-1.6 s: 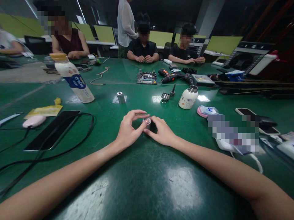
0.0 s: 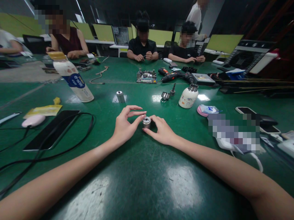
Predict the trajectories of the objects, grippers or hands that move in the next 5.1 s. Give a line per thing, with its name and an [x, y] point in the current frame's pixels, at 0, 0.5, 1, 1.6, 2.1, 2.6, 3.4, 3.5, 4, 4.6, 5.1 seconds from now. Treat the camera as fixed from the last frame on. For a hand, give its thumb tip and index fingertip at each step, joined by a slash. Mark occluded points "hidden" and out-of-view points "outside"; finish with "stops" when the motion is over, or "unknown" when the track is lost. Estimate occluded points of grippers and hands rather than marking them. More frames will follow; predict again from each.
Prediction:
left hand: [145, 116]/[140, 110] [147, 116]/[143, 112] [148, 118]/[143, 114] [147, 118]/[143, 108] [137, 114]/[134, 108] [138, 116]/[137, 113] [142, 117]/[138, 112] [143, 117]/[140, 111] [138, 114]/[134, 106] [140, 117]/[139, 110] [143, 117]/[144, 113]

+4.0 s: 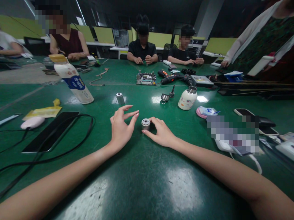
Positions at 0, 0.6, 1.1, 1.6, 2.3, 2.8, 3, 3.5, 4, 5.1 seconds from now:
left hand: [137, 115]/[133, 108] [140, 118]/[138, 112] [142, 118]/[144, 115] [145, 119]/[143, 114] [139, 115]/[136, 112] [143, 117]/[139, 113] [143, 117]/[139, 112] [145, 119]/[139, 114] [143, 118]/[140, 113] [138, 114]/[132, 109]

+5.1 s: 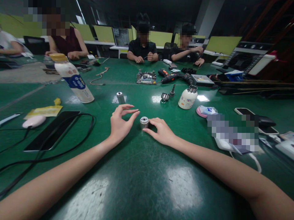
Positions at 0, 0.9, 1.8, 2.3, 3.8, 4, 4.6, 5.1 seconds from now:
left hand: [139, 113]/[133, 108] [141, 116]/[136, 110] [138, 113]/[134, 108] [144, 117]/[139, 112] [142, 116]/[139, 110] [143, 118]/[140, 112] [140, 115]/[133, 112] [136, 115]/[134, 113]

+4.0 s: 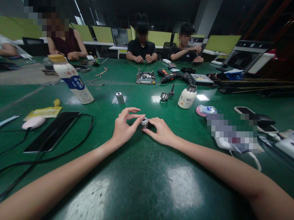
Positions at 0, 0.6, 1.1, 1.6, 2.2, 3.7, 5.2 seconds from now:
small silver cylindrical motor: [144, 124] [144, 124] [144, 124] [145, 124] [145, 124] [159, 164] [176, 202]
left hand: [143, 118]/[139, 112] [139, 116]/[133, 112] [136, 115]/[134, 113] [143, 118]/[142, 116] [144, 120]/[142, 115] [162, 167]/[154, 159] [191, 211]/[176, 185]
right hand: [142, 131]/[143, 125] [143, 131]/[143, 125] [142, 131]/[143, 125] [142, 131]/[143, 124] [142, 131]/[142, 124] [155, 170]/[158, 157] unknown

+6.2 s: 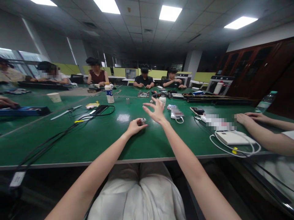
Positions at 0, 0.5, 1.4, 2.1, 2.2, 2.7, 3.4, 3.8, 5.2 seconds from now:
right hand: [145, 109]/[145, 106] [143, 117]/[144, 118] [149, 116]/[148, 116] [147, 116]/[145, 119] [147, 116]/[145, 119] [146, 117]/[144, 119] [144, 117]/[143, 117] [143, 118]/[143, 119] [143, 119]/[144, 118]

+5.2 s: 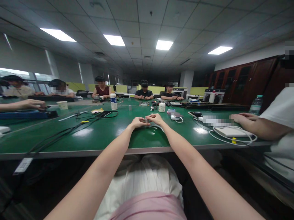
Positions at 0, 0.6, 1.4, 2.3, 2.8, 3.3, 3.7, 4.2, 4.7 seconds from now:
right hand: [145, 118]/[146, 118] [145, 117]/[146, 118] [145, 116]/[146, 117] [146, 114]/[146, 115] [153, 121]/[154, 122] [153, 122]/[153, 122] [147, 114]/[146, 114] [145, 115]/[145, 116] [145, 115]/[146, 117]

